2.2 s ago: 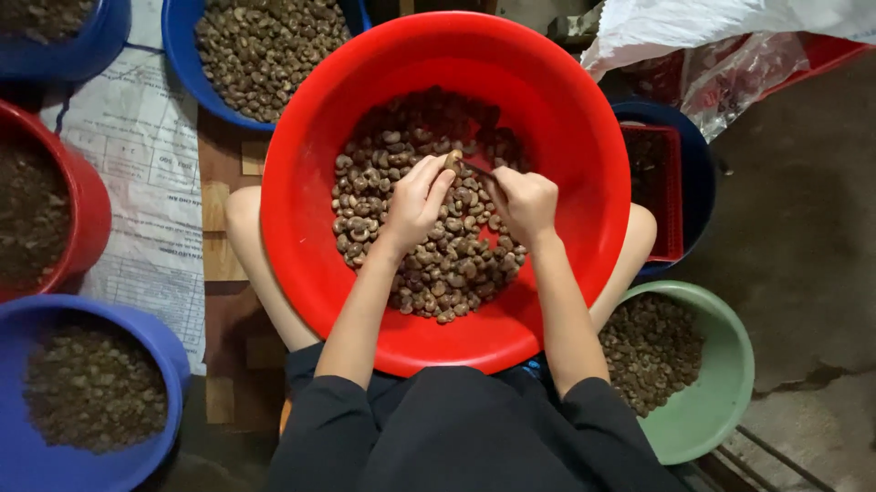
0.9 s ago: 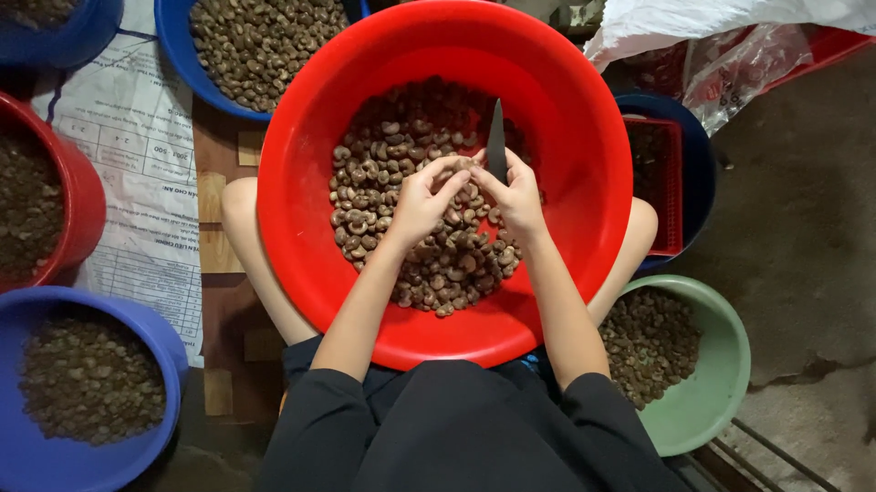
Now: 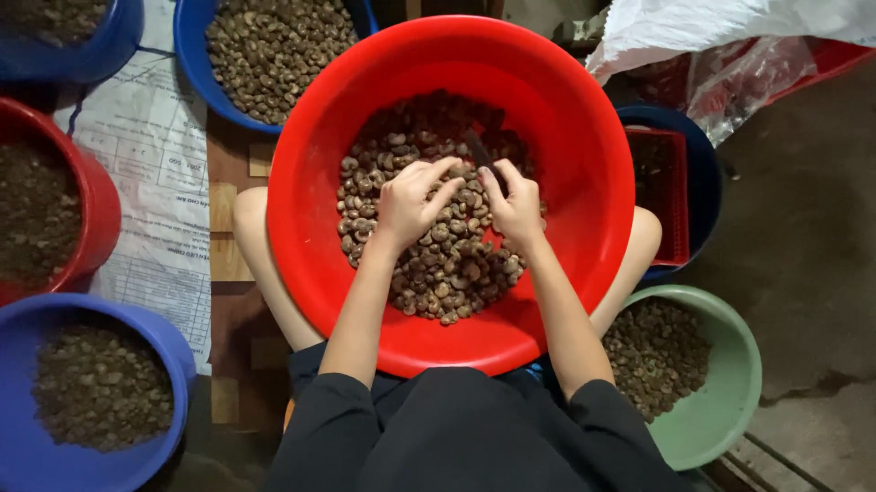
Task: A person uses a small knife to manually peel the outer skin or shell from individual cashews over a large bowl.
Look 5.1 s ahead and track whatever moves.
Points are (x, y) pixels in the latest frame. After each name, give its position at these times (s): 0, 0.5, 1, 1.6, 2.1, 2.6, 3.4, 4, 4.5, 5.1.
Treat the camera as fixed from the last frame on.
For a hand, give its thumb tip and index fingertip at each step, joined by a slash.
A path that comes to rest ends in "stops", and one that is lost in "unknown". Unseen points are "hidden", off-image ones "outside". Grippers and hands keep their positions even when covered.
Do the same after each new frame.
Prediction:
small dark knife: (483, 159) (490, 154) (484, 156) (564, 167) (557, 160) (492, 162) (482, 175) (499, 156) (481, 172) (483, 164)
brown cashew: hidden hidden hidden hidden hidden (465, 170) (452, 163) (470, 178) (444, 156) (463, 184)
left hand: (459, 182)/(458, 163) (460, 182)/(465, 169) (447, 182)/(444, 165) (454, 197)/(450, 176) (444, 194)/(439, 186) (460, 180)/(470, 169) (449, 173)/(452, 161) (473, 194)/(472, 167) (445, 165)/(442, 149) (463, 192)/(463, 176)
right hand: (479, 176)/(485, 181) (477, 174)/(472, 177) (483, 173)/(493, 178) (550, 170)/(562, 159) (537, 159)/(552, 152) (477, 179)/(482, 171) (495, 173)/(497, 175) (479, 173)/(480, 175) (485, 173)/(495, 180) (472, 177)/(474, 185)

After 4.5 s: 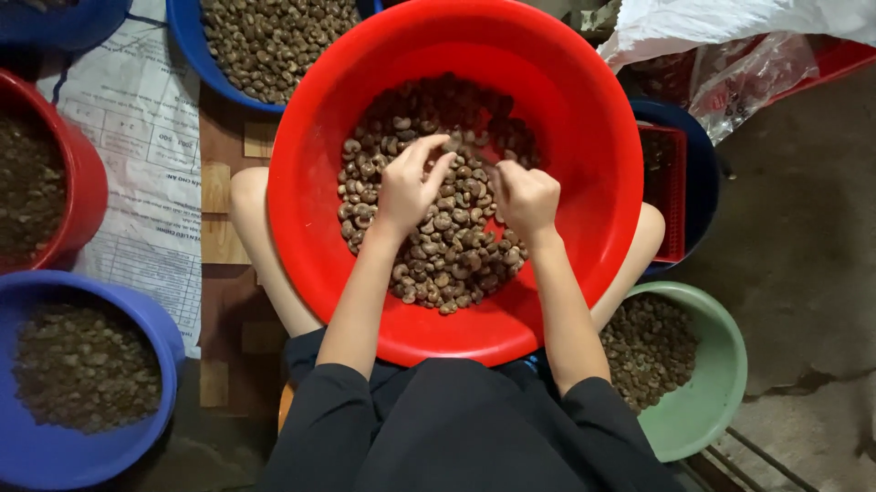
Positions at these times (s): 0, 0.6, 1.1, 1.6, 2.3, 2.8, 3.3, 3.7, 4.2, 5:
small dark knife: (487, 161) (490, 153) (498, 154) (530, 155) (676, 142) (494, 150) (486, 163) (499, 159) (500, 156) (486, 163)
brown cashew: (452, 144) (470, 174) (470, 158) (497, 173) hidden hidden hidden hidden hidden hidden
brown cashew: hidden hidden hidden hidden hidden (472, 162) (460, 151) (455, 151) (469, 163) (454, 153)
left hand: (452, 153)/(450, 136) (470, 181)/(471, 165) (470, 170)/(473, 162) (486, 191)/(487, 172) (369, 181)/(368, 170) (463, 172)/(471, 158) (458, 166)/(463, 155) (458, 166)/(460, 153) (469, 178)/(471, 161) (455, 161)/(452, 141)
right hand: (492, 162)/(502, 170) (478, 166)/(479, 174) (501, 163)/(493, 180) (505, 169)/(507, 168) (646, 141)/(688, 132) (488, 162)/(486, 160) (493, 165)/(496, 169) (504, 163)/(507, 165) (492, 163)/(502, 173) (492, 164)/(508, 176)

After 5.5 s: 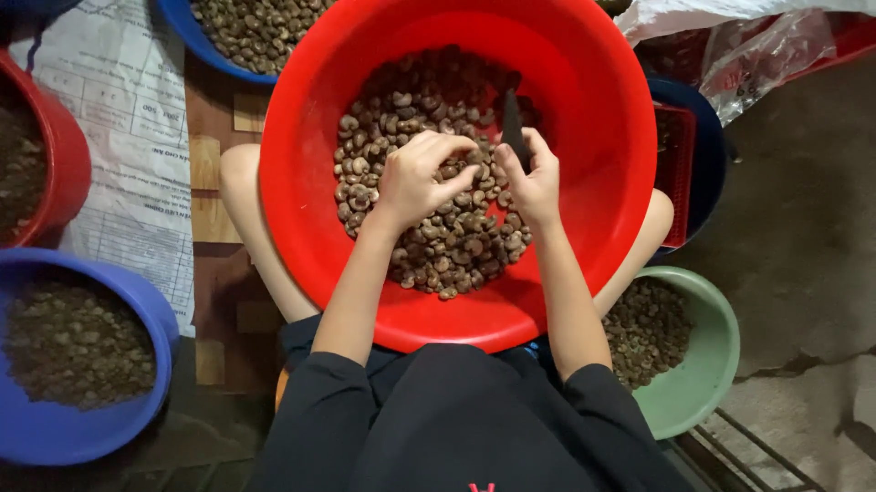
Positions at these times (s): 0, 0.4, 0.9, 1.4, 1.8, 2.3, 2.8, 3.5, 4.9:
small dark knife: (513, 133) (508, 128) (507, 134) (725, 144) (761, 139) (650, 119) (527, 113) (518, 121) (501, 141)
brown cashew: (474, 156) (484, 146) (471, 138) hidden hidden hidden hidden hidden hidden
brown cashew: hidden hidden hidden hidden hidden hidden (503, 131) (482, 121) (475, 129)
left hand: (475, 163)/(475, 144) (481, 159)/(480, 141) (474, 149)/(475, 140) (512, 234)/(501, 222) (477, 197)/(494, 189) (466, 114)/(466, 129) (494, 146)/(505, 133) (474, 132)/(489, 136) (477, 141)/(473, 115)
right hand: (497, 146)/(498, 150) (500, 148)/(496, 147) (509, 143)/(516, 152) (699, 125)/(751, 127) (741, 137)/(766, 135) (630, 117)/(637, 118) (523, 137)/(519, 133) (526, 140)/(527, 141) (513, 153)/(514, 145)

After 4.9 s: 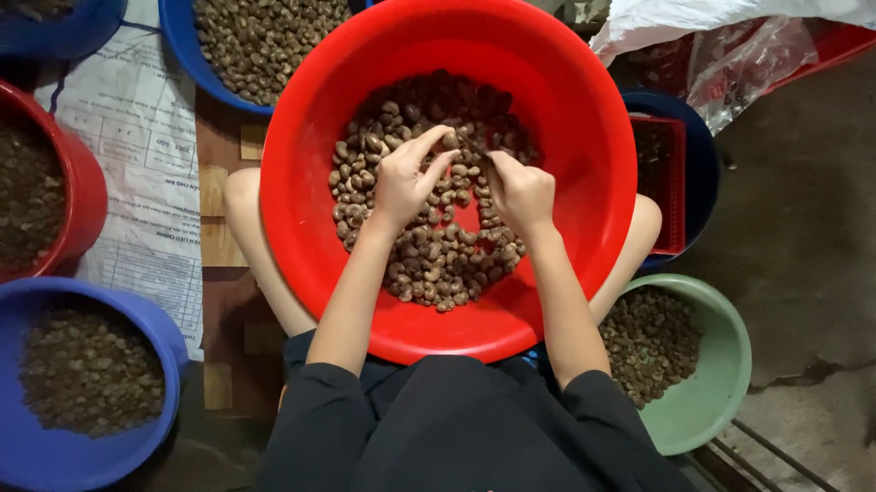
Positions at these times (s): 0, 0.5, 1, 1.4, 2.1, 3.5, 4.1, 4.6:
small dark knife: (480, 152) (503, 139) (496, 141) (502, 142) hidden (499, 146) (480, 146) (476, 144)
brown cashew: (450, 141) (469, 166) (464, 145) (477, 147) hidden hidden hidden hidden
brown cashew: hidden hidden hidden hidden hidden (471, 171) (447, 144) (447, 143)
left hand: (454, 151)/(448, 128) (467, 177)/(464, 157) (460, 158)/(467, 151) (470, 159)/(477, 150) (419, 182)/(405, 175) (469, 182)/(471, 159) (451, 154)/(449, 140) (450, 155)/(447, 140)
right hand: (493, 162)/(493, 154) (491, 157)/(491, 163) (495, 156)/(486, 160) (504, 149)/(498, 155) (702, 146)/(719, 138) (472, 162)/(481, 167) (487, 161)/(491, 161) (481, 159)/(487, 163)

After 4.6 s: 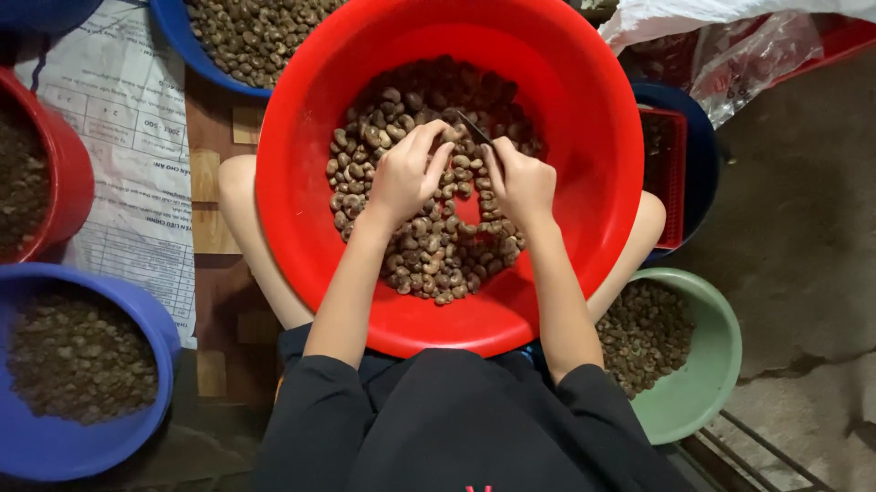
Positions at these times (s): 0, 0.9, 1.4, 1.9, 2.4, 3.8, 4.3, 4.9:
small dark knife: (479, 135) (472, 154) (501, 134) (724, 161) (613, 129) (497, 134) (496, 139) (497, 144)
brown cashew: (450, 134) (455, 152) (473, 151) hidden hidden hidden hidden hidden
brown cashew: hidden hidden hidden hidden (537, 180) (473, 136) stops
left hand: (454, 146)/(451, 130) (457, 161)/(445, 150) (470, 170)/(465, 157) (498, 194)/(505, 177) (527, 198)/(542, 176) (470, 144)/(482, 142) (472, 147)/(474, 134) (469, 144)/(484, 142)
right hand: (484, 151)/(490, 155) (487, 159)/(492, 158) (485, 152)/(489, 149) (703, 132)/(746, 135) (596, 126)/(606, 128) (508, 154)/(509, 149) (506, 157)/(509, 151) (511, 152)/(512, 149)

